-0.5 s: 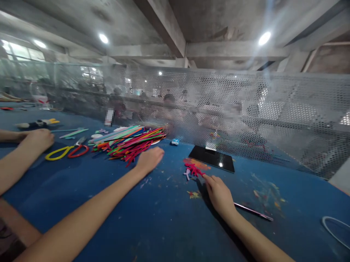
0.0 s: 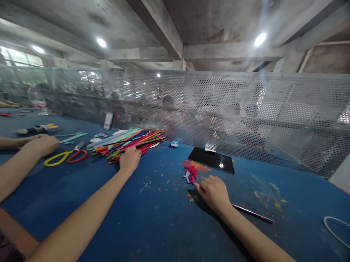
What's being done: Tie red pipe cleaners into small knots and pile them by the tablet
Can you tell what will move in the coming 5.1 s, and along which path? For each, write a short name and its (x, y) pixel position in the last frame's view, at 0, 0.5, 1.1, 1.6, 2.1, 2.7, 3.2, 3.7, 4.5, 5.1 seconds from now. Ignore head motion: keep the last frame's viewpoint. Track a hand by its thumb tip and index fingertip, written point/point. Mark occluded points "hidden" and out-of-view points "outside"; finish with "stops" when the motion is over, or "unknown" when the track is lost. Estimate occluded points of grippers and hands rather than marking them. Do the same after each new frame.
red pipe cleaner: hidden (134, 147) (207, 175) (213, 197) (220, 233) (216, 188) (196, 161) (188, 160) (185, 166) (182, 167)
left hand: (141, 154)/(141, 155) (129, 144)/(131, 141) (194, 194)/(197, 196) (184, 188)/(189, 189) (180, 226)/(178, 234) (183, 181)/(179, 190) (177, 177)/(177, 184) (184, 194)/(186, 199) (186, 198)/(187, 204) (187, 199)/(189, 208)
right hand: (196, 184)/(203, 191) (198, 188)/(204, 196) (196, 192)/(193, 182) (245, 210)/(236, 203) (285, 248)/(265, 236) (255, 211)/(246, 202) (193, 176)/(195, 187) (189, 164)/(188, 171) (187, 170)/(184, 173) (186, 172)/(186, 181)

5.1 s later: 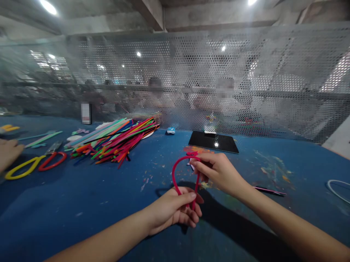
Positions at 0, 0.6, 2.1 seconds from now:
red pipe cleaner: (186, 157) (187, 157) (195, 157)
left hand: (199, 194)/(202, 202) (200, 198)/(202, 204) (182, 171)/(186, 180)
right hand: (193, 163)/(195, 173) (193, 162)/(191, 171) (212, 143)/(215, 149)

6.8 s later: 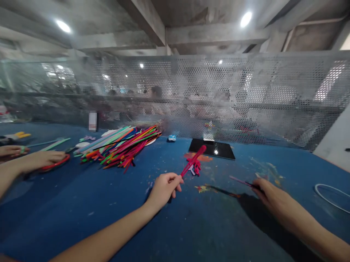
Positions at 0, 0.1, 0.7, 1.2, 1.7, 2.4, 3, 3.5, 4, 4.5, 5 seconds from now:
red pipe cleaner: (194, 160) (195, 161) (198, 165) (196, 167) (192, 178) (186, 173) (199, 181) (203, 184) (174, 194) (176, 195) (189, 178)
metallic pink craft blade: (244, 183) (237, 175) (210, 180) (219, 165) (208, 168) (192, 173) (199, 176) (220, 182) (241, 189) (264, 196) (264, 196)
left hand: (181, 176)/(183, 184) (181, 175)/(182, 184) (183, 179)/(183, 188) (185, 190)/(185, 191) (198, 165)/(201, 173) (193, 177)/(194, 178) (197, 188)/(190, 190) (196, 193)/(190, 198) (184, 170)/(189, 181) (186, 176)/(190, 187) (184, 177)/(188, 189)
right hand: (252, 189)/(252, 190) (246, 186)/(244, 186) (216, 185)/(214, 191) (229, 176)/(224, 174) (216, 180)/(214, 184) (194, 185)/(192, 186) (204, 181)/(207, 199) unknown

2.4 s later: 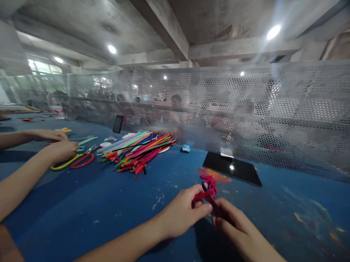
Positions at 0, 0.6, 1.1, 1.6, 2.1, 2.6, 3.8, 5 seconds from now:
red pipe cleaner: (202, 196) (218, 211) (224, 217) (186, 221) (187, 221) (205, 202) (220, 196) (215, 217)
metallic pink craft blade: (212, 202) (223, 209) (252, 226) (289, 247) outside stops
short red pipe cleaner piece: hidden hidden hidden hidden hidden (173, 246) (176, 215) (172, 194)
left hand: (211, 203)/(212, 204) (216, 221)/(206, 220) (215, 229)/(205, 231) (201, 192)/(205, 207) (201, 199)/(206, 214) (199, 199)/(203, 216) (186, 184)/(187, 171) (206, 214)/(206, 218)
right hand: (211, 214)/(209, 214) (227, 215)/(229, 241) unknown

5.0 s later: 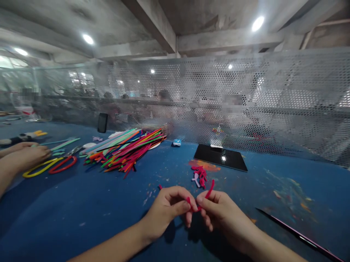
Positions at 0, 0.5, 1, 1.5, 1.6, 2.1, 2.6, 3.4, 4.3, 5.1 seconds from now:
red pipe cleaner: (201, 205) (203, 196) (194, 201) (192, 207) (194, 209) (197, 211) (195, 205) (199, 208) (204, 206) (204, 211)
left hand: (192, 203)/(193, 207) (196, 200)/(195, 199) (187, 191)/(187, 191) (194, 200)/(190, 190) (197, 210)/(191, 193) (200, 214)/(197, 205) (195, 200)/(193, 191) (199, 214)/(192, 203) (203, 211)/(197, 206) (201, 215)/(200, 215)
right hand: (196, 195)/(198, 208) (203, 196)/(198, 195) (195, 213)/(187, 209) (199, 200)/(196, 194) (195, 203)/(194, 203) (196, 202)/(198, 205) (195, 207)/(194, 213) (197, 201)/(200, 211) (201, 224)/(195, 206) (202, 223)/(196, 212)

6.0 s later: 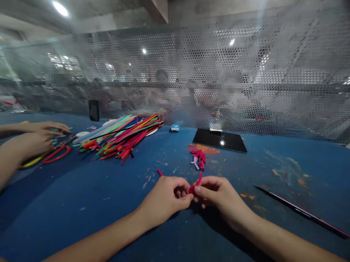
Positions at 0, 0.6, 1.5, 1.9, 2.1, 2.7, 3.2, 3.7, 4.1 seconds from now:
red pipe cleaner: (194, 188) (193, 185) (193, 190) (194, 184) (193, 186) (194, 187) (192, 190) (194, 194) (194, 208)
left hand: (192, 197)/(193, 201) (195, 196)/(194, 199) (196, 190)/(195, 196) (194, 187)/(195, 189) (189, 186)/(196, 188) (186, 191)/(193, 188) (189, 192)/(196, 188) (188, 194)/(193, 196) (187, 209)/(197, 215)
right hand: (194, 188)/(193, 192) (194, 191)/(190, 187) (201, 191)/(193, 187) (200, 182)/(194, 177) (201, 176)/(194, 183) (195, 189)/(197, 193) (194, 191)/(192, 195) (195, 191)/(193, 199) (193, 204)/(195, 216)

